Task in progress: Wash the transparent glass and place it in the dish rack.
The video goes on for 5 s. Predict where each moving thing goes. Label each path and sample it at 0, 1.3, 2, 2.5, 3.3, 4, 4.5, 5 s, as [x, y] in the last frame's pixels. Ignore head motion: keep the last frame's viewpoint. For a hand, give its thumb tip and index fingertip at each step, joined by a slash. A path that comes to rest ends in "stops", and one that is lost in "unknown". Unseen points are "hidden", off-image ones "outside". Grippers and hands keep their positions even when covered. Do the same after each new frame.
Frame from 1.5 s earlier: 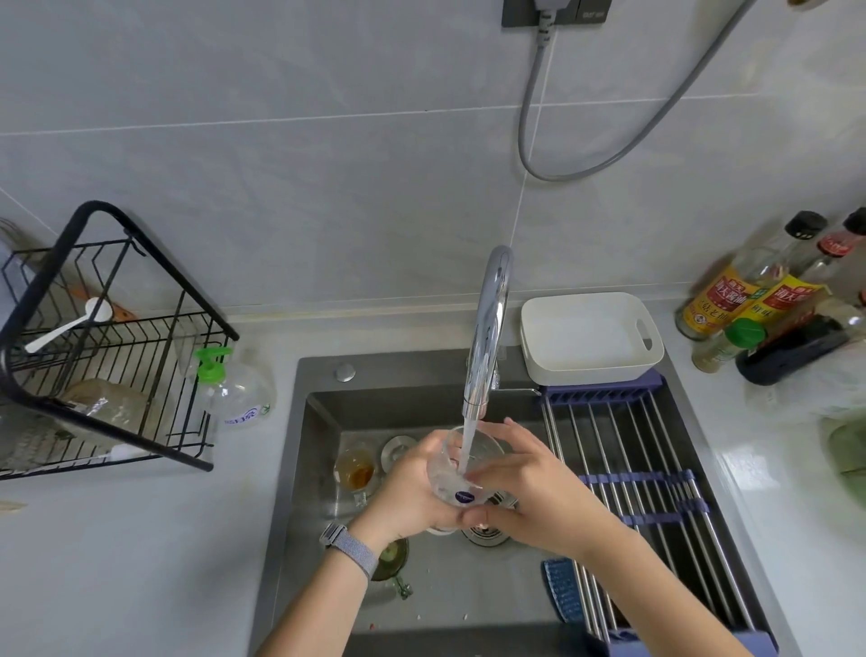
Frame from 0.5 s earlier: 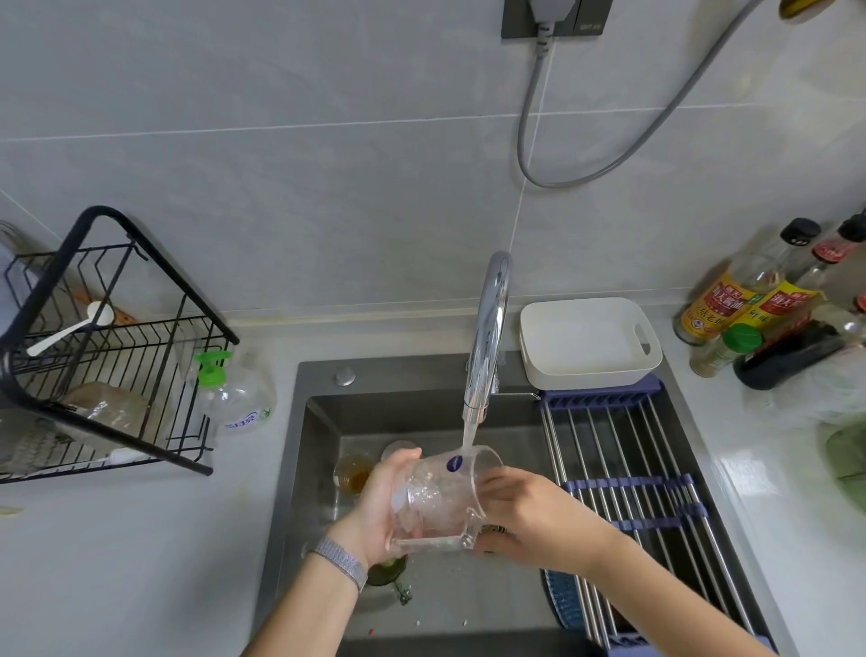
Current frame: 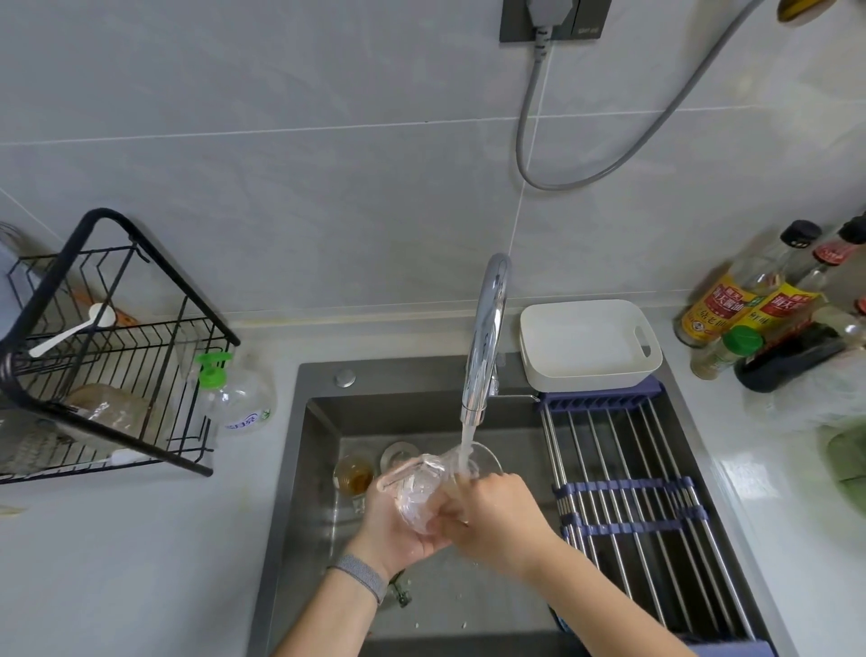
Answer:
transparent glass mug: [436, 490] [435, 479] [433, 472] [441, 488] [426, 472] [432, 463] [421, 460] [429, 463]
left hand: [428, 462]/[463, 471] [417, 452]/[441, 457] [403, 442]/[441, 480] [419, 451]/[443, 454] [407, 449]/[434, 450] [409, 435]/[449, 441] [401, 440]/[436, 442] [407, 437]/[454, 482]
right hand: [429, 510]/[431, 490] [408, 496]/[438, 506] [412, 483]/[432, 488] [428, 460]/[435, 491] [423, 498]/[415, 500] [419, 481]/[429, 476] [408, 477]/[422, 477] [429, 478]/[439, 479]

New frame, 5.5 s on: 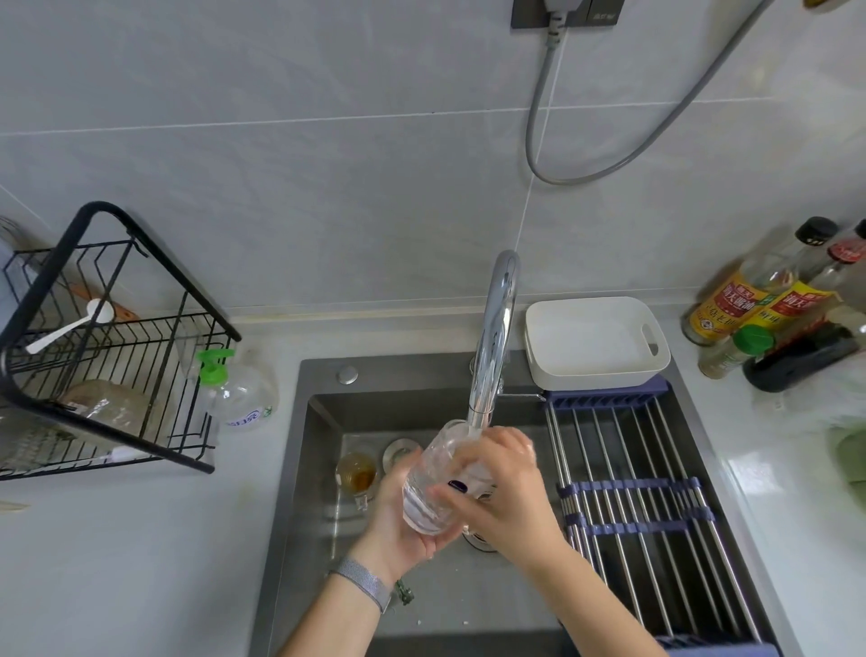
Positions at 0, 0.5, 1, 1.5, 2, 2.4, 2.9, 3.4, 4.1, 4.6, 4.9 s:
transparent glass mug: [444, 478] [452, 478] [461, 481] [459, 490] [465, 487] [464, 478] [460, 478] [470, 483] [468, 469] [477, 480] [477, 487]
left hand: [434, 444]/[463, 467] [440, 458]/[470, 472] [442, 434]/[449, 418] [437, 435]/[445, 438] [446, 429]/[449, 431] [416, 424]/[457, 433] [423, 427]/[473, 444] [474, 455]/[473, 436] [495, 474]/[451, 419] [481, 483]/[471, 430] [465, 459]/[468, 461]
right hand: [431, 489]/[450, 467] [476, 482]/[482, 501] [461, 468]/[499, 499] [477, 464]/[472, 488] [478, 446]/[489, 465] [469, 492]/[510, 512] [471, 497]/[513, 519] [488, 462]/[493, 485] [487, 439]/[474, 445] [486, 433]/[453, 449] [521, 430]/[449, 456]

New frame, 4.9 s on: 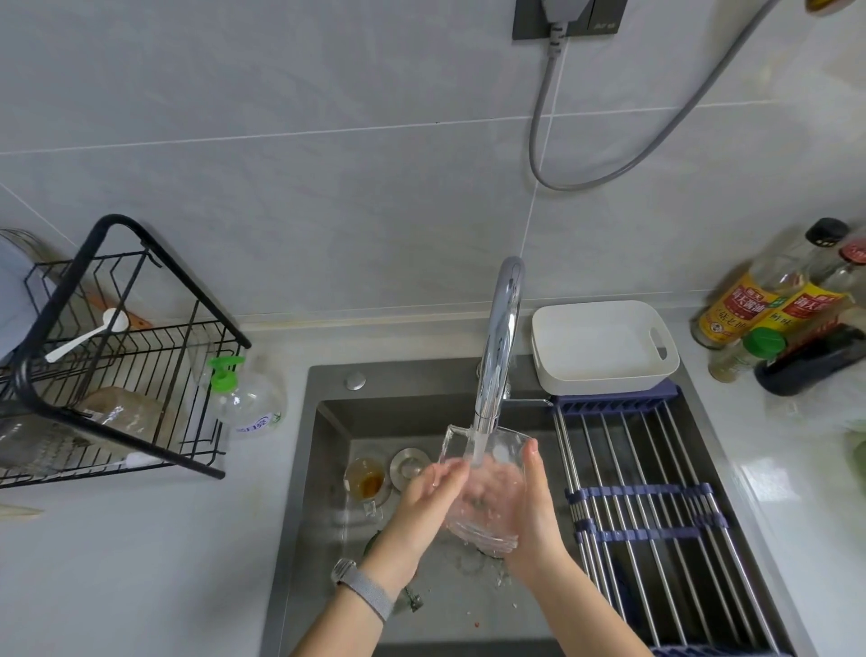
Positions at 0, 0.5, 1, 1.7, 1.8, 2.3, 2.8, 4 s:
transparent glass mug: [484, 493] [468, 501] [448, 514] [483, 533] [485, 536] [492, 547] [490, 553] [375, 610]
left hand: [472, 464]/[475, 467] [464, 522]/[423, 530] [451, 524]/[403, 535] [476, 502]/[481, 523] [481, 502]/[481, 523] [484, 511]/[479, 535] [482, 516]/[481, 531] [366, 608]/[318, 656]
right hand: [528, 435]/[456, 462] [522, 435]/[513, 430] [563, 385]/[545, 379] [475, 502]/[471, 524] [477, 500]/[476, 528] [486, 500]/[494, 539] [485, 504]/[497, 537] [349, 648]/[358, 519]

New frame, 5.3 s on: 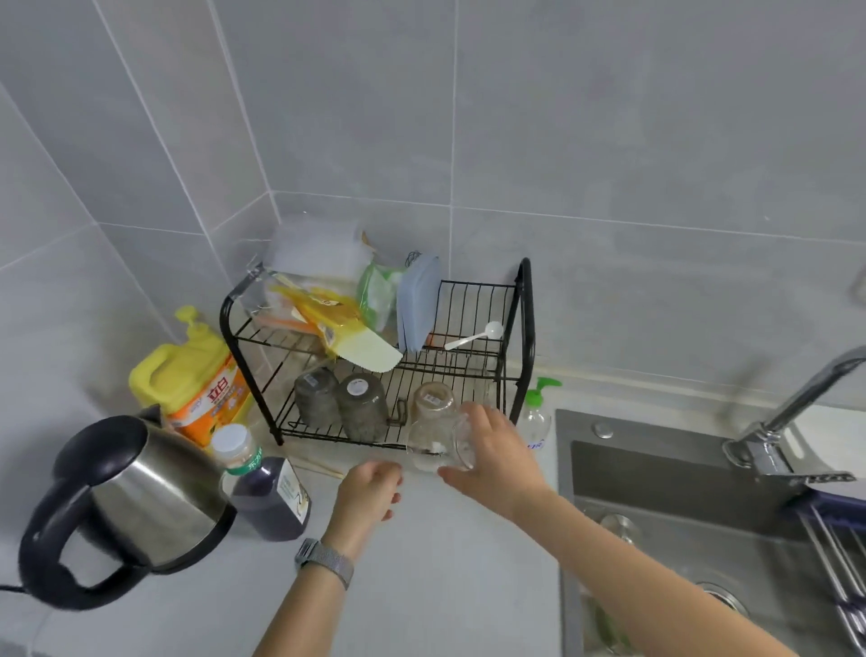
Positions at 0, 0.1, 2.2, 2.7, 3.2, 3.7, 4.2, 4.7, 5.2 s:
transparent glass mug: [444, 442] [453, 438] hidden hidden [461, 367] stops
left hand: [396, 470]/[403, 476] [396, 483]/[404, 489] [404, 461]/[408, 452] [403, 458]/[408, 450] [411, 458]/[416, 453] [376, 461]/[381, 453] [377, 452]/[382, 446] [374, 451]/[378, 448] [373, 467]/[378, 461]

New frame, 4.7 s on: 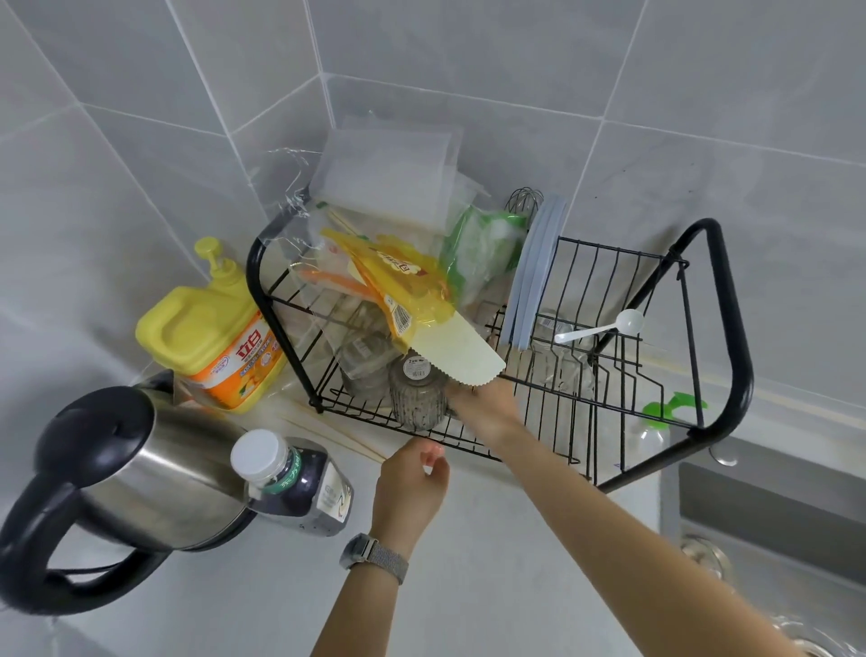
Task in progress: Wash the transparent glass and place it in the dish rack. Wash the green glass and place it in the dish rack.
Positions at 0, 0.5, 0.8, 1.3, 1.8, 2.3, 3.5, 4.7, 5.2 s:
gray ribbed glass mug with sticker: [419, 386] [428, 385] [521, 392] [544, 390] stops
left hand: [436, 454]/[441, 449] [436, 479]/[442, 469] [448, 486]/[453, 475] [451, 490]/[455, 478] [461, 506]/[467, 495] [643, 585]/[647, 572] outside outside outside
right hand: [456, 388]/[460, 384] [403, 400]/[440, 374] [494, 403]/[532, 366] [517, 400]/[578, 362] [501, 494]/[504, 454] outside/[735, 629] outside outside outside

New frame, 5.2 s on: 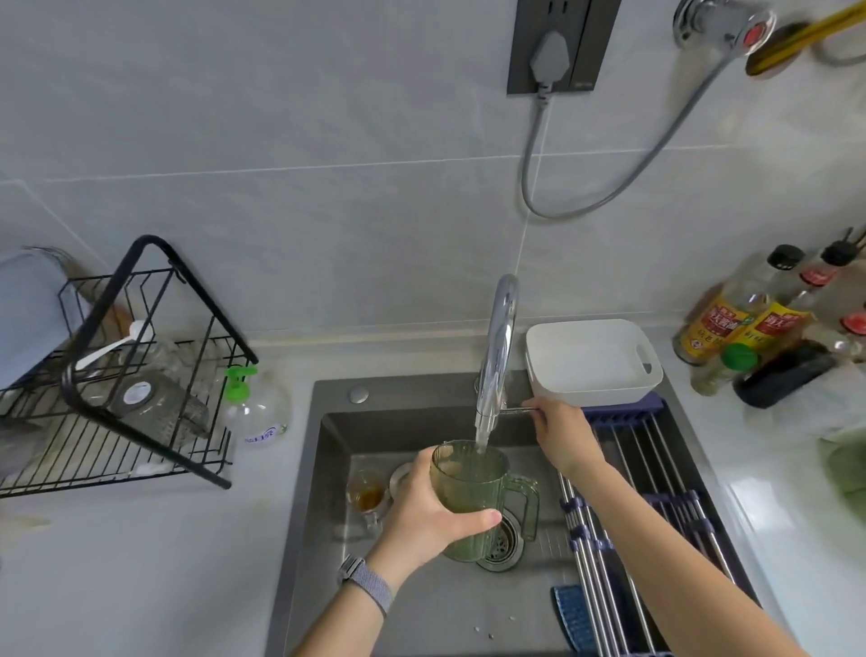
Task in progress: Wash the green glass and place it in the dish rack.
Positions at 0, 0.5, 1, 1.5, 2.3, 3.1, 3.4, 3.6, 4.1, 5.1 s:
green glass mug: [470, 499] [490, 493] [460, 492] [476, 490] [460, 485] [471, 485] [462, 498] [465, 483] [461, 491] [458, 485]
left hand: [503, 516]/[460, 450] [517, 535]/[484, 455] [436, 473]/[459, 485] [456, 461]/[478, 473] [431, 458]/[473, 494] [447, 464]/[484, 481] [440, 465]/[463, 492] [438, 466]/[469, 490] [433, 464]/[472, 507] [439, 449]/[462, 478]
right hand: [538, 408]/[526, 400] [506, 495]/[494, 476] [486, 506]/[492, 474] [452, 514]/[465, 525] [455, 450]/[489, 491] [444, 508]/[486, 509] [458, 536]/[460, 496] [445, 510]/[471, 510] [473, 527]/[485, 520] [452, 510]/[491, 513]

